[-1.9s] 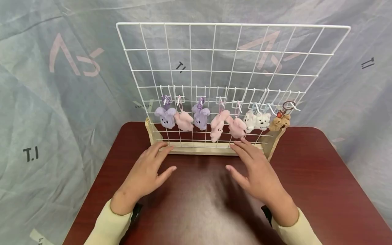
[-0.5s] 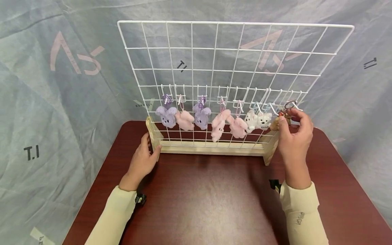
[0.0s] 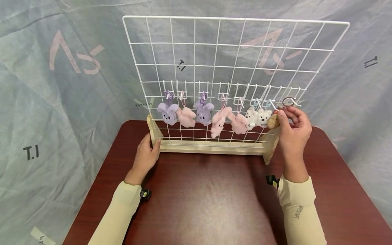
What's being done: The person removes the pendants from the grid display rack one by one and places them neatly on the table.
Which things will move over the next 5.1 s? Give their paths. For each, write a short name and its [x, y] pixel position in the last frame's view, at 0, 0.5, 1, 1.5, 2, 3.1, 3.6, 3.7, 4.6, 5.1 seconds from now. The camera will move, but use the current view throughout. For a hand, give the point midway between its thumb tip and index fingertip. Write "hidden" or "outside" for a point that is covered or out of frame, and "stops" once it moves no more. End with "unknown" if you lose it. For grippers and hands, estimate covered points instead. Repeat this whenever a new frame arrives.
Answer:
brown bear-head keychain: [274, 121] [277, 125] [280, 124] [286, 128] [282, 136] [264, 156] [254, 165] [253, 167] [254, 182] [255, 182]
right hand: [285, 108] [284, 106] [287, 105] [292, 108] [286, 115] [266, 138] [257, 152] [256, 154] [251, 170] [254, 172]

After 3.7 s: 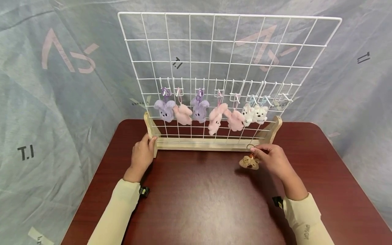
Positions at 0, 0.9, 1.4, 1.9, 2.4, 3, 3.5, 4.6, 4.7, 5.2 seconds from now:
brown bear-head keychain: [249, 163] [251, 178] stops
white plush bear pendant: [260, 114] [260, 114] [260, 114] [260, 114] [260, 114] [260, 113] [262, 118] [263, 122] [264, 123] [257, 127]
right hand: [252, 150] [248, 166] [250, 168] [255, 139] [264, 115] [259, 113] [264, 114] [265, 114] [264, 114] [257, 121]

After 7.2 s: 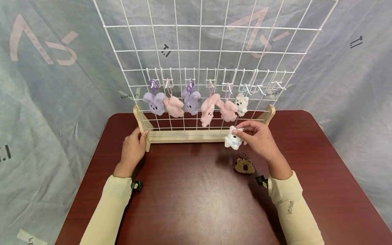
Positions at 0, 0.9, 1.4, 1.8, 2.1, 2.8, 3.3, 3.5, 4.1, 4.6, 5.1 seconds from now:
white plush bear pendant: [233, 138] [227, 147] [228, 155] [228, 157] [230, 161] stops
right hand: [235, 131] [228, 142] [226, 150] [227, 151] [227, 154] [230, 142] [239, 121] [238, 118] [236, 107] [240, 101] [246, 98]

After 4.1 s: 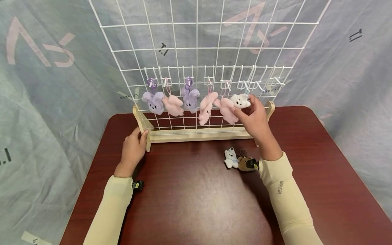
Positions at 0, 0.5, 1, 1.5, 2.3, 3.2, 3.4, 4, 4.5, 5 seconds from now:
white plush bear pendant: [241, 101] [244, 102] [247, 104] [237, 112] [221, 138] [219, 157] stops
right hand: [235, 104] [239, 98] [244, 95] [232, 109] [217, 138] [220, 155] stops

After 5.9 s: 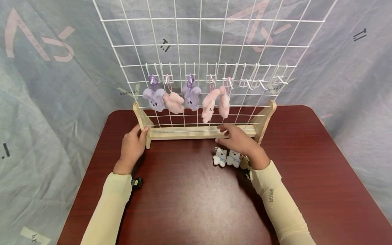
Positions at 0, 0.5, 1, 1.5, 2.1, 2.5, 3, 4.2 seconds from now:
pink plush bunny pendant: [224, 103] [224, 103] [220, 104] [226, 110] [224, 114] [223, 117] [225, 117] [235, 114]
right hand: [217, 134] [218, 113] [218, 105] [227, 109] [226, 105] [227, 105] [230, 106] [230, 115]

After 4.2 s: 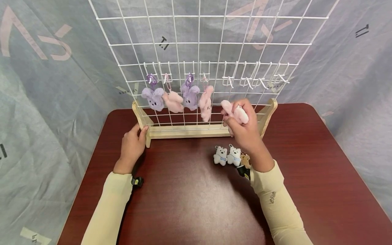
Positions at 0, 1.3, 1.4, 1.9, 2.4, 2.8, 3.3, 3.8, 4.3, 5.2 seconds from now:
pink plush bunny pendant: [235, 113] [211, 121] [210, 123] [209, 130] [204, 138] [204, 145] [205, 149] [206, 153] stops
right hand: [230, 114] [212, 119] [212, 120] [210, 122] [208, 129] [207, 134] [207, 140] [208, 144] stops

